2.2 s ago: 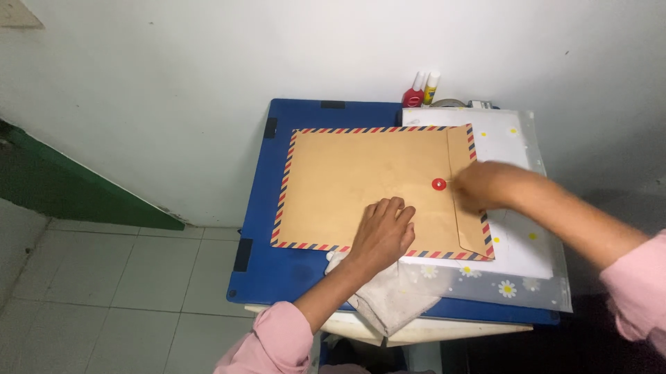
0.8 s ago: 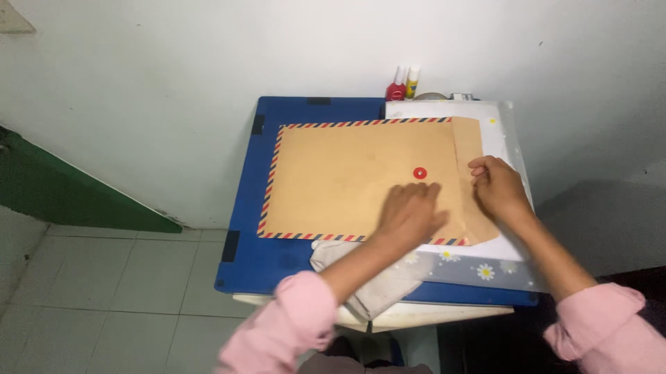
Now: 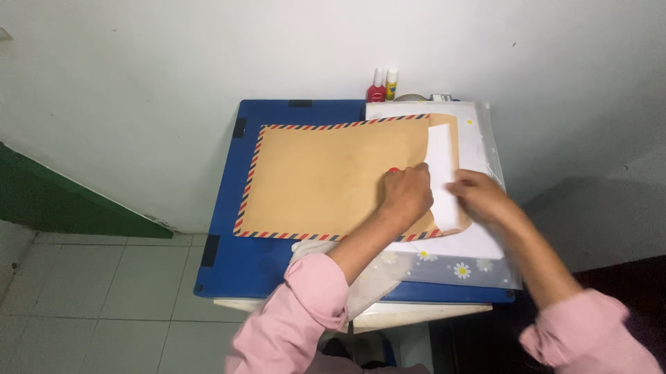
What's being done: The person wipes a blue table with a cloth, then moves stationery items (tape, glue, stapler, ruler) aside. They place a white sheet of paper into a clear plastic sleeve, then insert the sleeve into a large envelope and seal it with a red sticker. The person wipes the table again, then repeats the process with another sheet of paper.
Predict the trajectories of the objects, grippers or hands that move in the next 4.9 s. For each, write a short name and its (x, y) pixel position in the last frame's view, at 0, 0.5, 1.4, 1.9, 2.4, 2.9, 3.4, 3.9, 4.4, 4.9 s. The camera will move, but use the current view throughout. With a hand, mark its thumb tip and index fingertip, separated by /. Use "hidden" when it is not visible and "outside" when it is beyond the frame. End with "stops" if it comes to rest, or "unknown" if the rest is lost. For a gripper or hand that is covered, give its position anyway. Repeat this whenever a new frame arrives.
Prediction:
white sheet of paper: (442, 175) (553, 161) hidden hidden hidden hidden hidden hidden hidden hidden
left hand: (423, 189)/(423, 179) (412, 182)/(417, 176) (443, 181)/(434, 177) (407, 173)/(412, 156) (424, 189)/(434, 177) (421, 181)/(423, 184) (308, 151)/(304, 143) (384, 176)/(391, 167) (378, 188)/(381, 188) (397, 187)/(397, 184)
right hand: (444, 189)/(444, 195) (660, 153)/outside (445, 187)/(440, 173) (488, 184)/(481, 175) (431, 209)/(423, 204) (435, 210)/(430, 203) (426, 194)/(417, 189) (403, 190)/(401, 177) (404, 187)/(406, 183) (434, 194)/(437, 200)

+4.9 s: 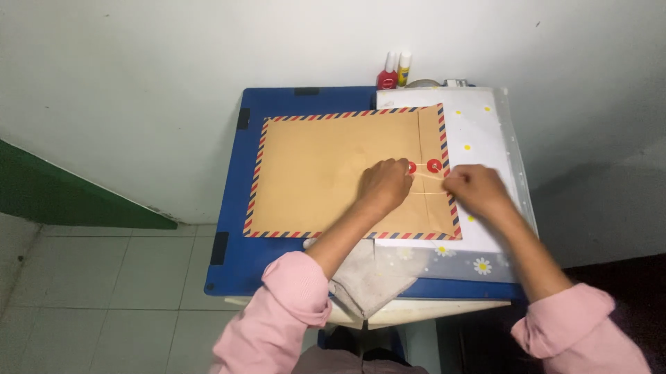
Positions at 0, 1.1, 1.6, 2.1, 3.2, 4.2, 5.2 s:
brown airmail envelope: (350, 175) (346, 172) (347, 174) (346, 171) (348, 171) (344, 173) (394, 54)
left hand: (406, 176)/(406, 173) (396, 180)/(393, 186) (382, 161)/(385, 165) (408, 183)/(402, 168) (417, 180)/(414, 185) (409, 169)/(411, 172) (289, 71)/(267, 100)
right hand: (446, 183)/(449, 189) (430, 172)/(430, 175) (406, 159)/(399, 156) (422, 156)/(427, 157) (420, 208)/(412, 204) (434, 160)/(435, 143) (466, 97)/(454, 84)

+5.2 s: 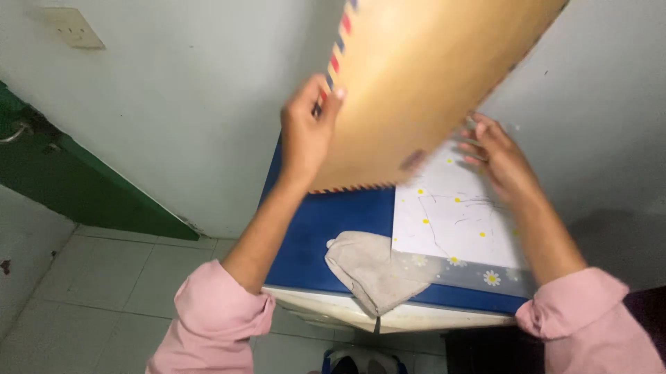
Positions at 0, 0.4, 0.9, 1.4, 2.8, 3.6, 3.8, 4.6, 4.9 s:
brown airmail envelope: (421, 78) (464, 195) stops
off-white wiping cloth: (377, 270) (377, 270) (370, 270) (329, 241) (356, 136) (316, 181) (319, 200) (340, 216) (306, 202)
left hand: (339, 89)/(319, 110) (385, 182)/(390, 183) (379, 237)/(374, 230) (321, 217)/(325, 210) (303, 192)/(302, 190) (291, 170)/(288, 169) (292, 171)/(289, 170) (293, 191)/(291, 191) (292, 194)/(289, 193)
right hand: (480, 126)/(470, 116) (534, 181)/(533, 171) (482, 195)/(460, 174) (405, 216)/(388, 212) (355, 138)/(370, 129) (319, 191)/(319, 186) (323, 208)/(323, 203) (351, 222)/(355, 208) (308, 211)/(304, 199)

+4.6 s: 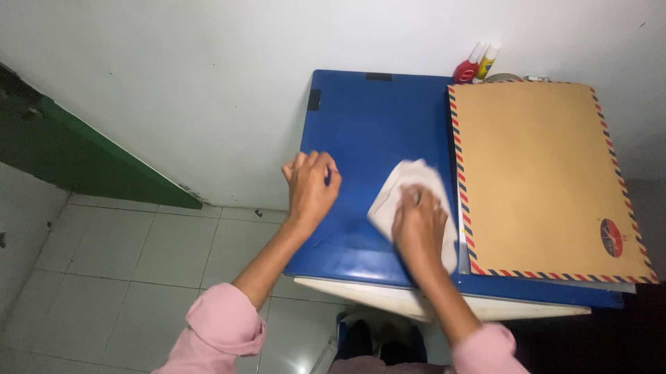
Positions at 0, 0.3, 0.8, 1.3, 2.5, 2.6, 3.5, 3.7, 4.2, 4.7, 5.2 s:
brown airmail envelope: (539, 179) (539, 179) (539, 179) (535, 187) (378, 156) (383, 158) (302, 210) stops
off-white wiping cloth: (412, 213) (365, 193) (383, 262) (393, 269) stops
daisy-print plastic sleeve with paper: (604, 286) (604, 286) (604, 286) (604, 286) (604, 286) (604, 286) (550, 180) (467, 161) (379, 158) (380, 230) (380, 230)
bound report with black spine: hidden hidden hidden hidden hidden hidden hidden hidden (500, 148) (500, 148) (539, 164)
left hand: (333, 174)/(332, 174) (332, 177)/(329, 177) (360, 209)/(356, 208) (458, 179)/(443, 182) (306, 145)/(307, 145) (309, 142)/(309, 126) (445, 177)/(429, 185) (375, 171)/(368, 179) (305, 168)/(308, 171) (394, 174)/(388, 161) (460, 158)/(438, 167)
right hand: (401, 208)/(404, 192) (347, 193)/(340, 180) (474, 202)/(473, 192) (619, 196)/(620, 198) (471, 184)/(463, 169) (518, 186)/(511, 174) (611, 177)/(607, 160) (537, 165)/(531, 146) (440, 170)/(442, 149) (551, 161)/(568, 142) (578, 175)/(577, 171)

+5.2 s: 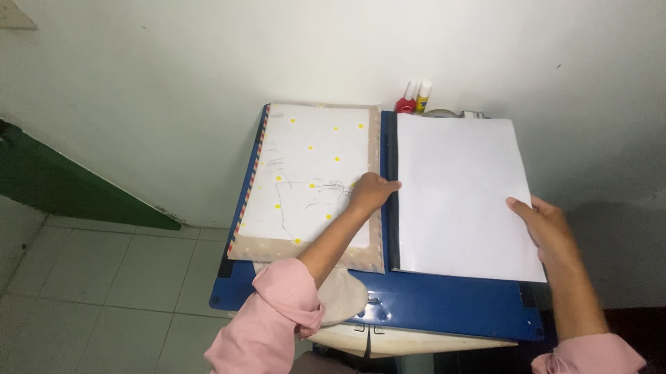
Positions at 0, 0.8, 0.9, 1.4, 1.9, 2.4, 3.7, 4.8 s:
bound report with black spine: (394, 203) (195, 158) (188, 154) (216, 188) stops
stack of white sheets: (464, 195) (319, 170) (319, 172) (320, 164) (466, 116) (349, 191) (378, 185) (366, 178)
left hand: (401, 184)/(379, 192) (265, 160)/(261, 164) (264, 160)/(261, 163) (262, 158)/(258, 160) (287, 180)/(289, 168) (295, 178)/(298, 188) (289, 184)/(287, 179) (293, 182)/(287, 178)
right hand: (509, 201)/(512, 197) (361, 170)/(368, 169) (362, 172)/(368, 171) (382, 163)/(385, 163) (555, 105)/(562, 85) (404, 192)/(403, 191) (455, 183)/(459, 183) (420, 173)/(420, 176)

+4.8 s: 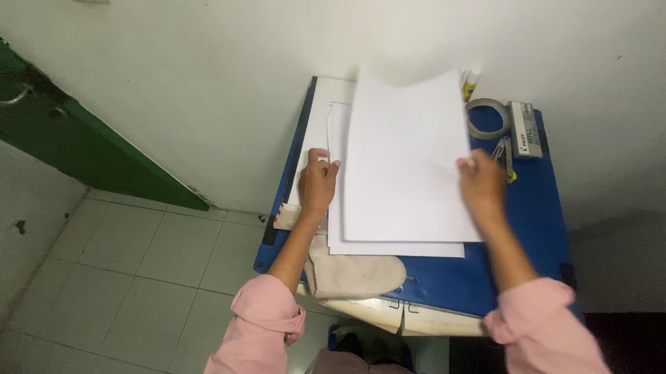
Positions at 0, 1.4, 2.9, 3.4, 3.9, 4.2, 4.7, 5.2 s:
stack of white sheets: (408, 161) (437, 97) (363, 140) (360, 151) stops
red correction fluid bottle: (450, 90) (450, 90) (450, 90) (450, 90) (439, 92) (354, 103) (334, 101) (333, 100)
yellow glue stick: (470, 84) (470, 84) (470, 84) (470, 84) (470, 84) (470, 84) (473, 83) (404, 90)
left hand: (334, 162)/(328, 158) (363, 174)/(347, 151) (331, 185)/(329, 190) (320, 122)/(323, 112) (326, 111)/(326, 102) (324, 108)/(323, 99) (330, 116)/(332, 96) (335, 116)/(333, 99)
right hand: (463, 159)/(462, 163) (459, 163)/(457, 157) (405, 167)/(410, 164) (425, 164)/(426, 152) (446, 81)/(446, 70) (360, 74)/(364, 60) (457, 77)/(481, 60) (396, 88)/(406, 87)

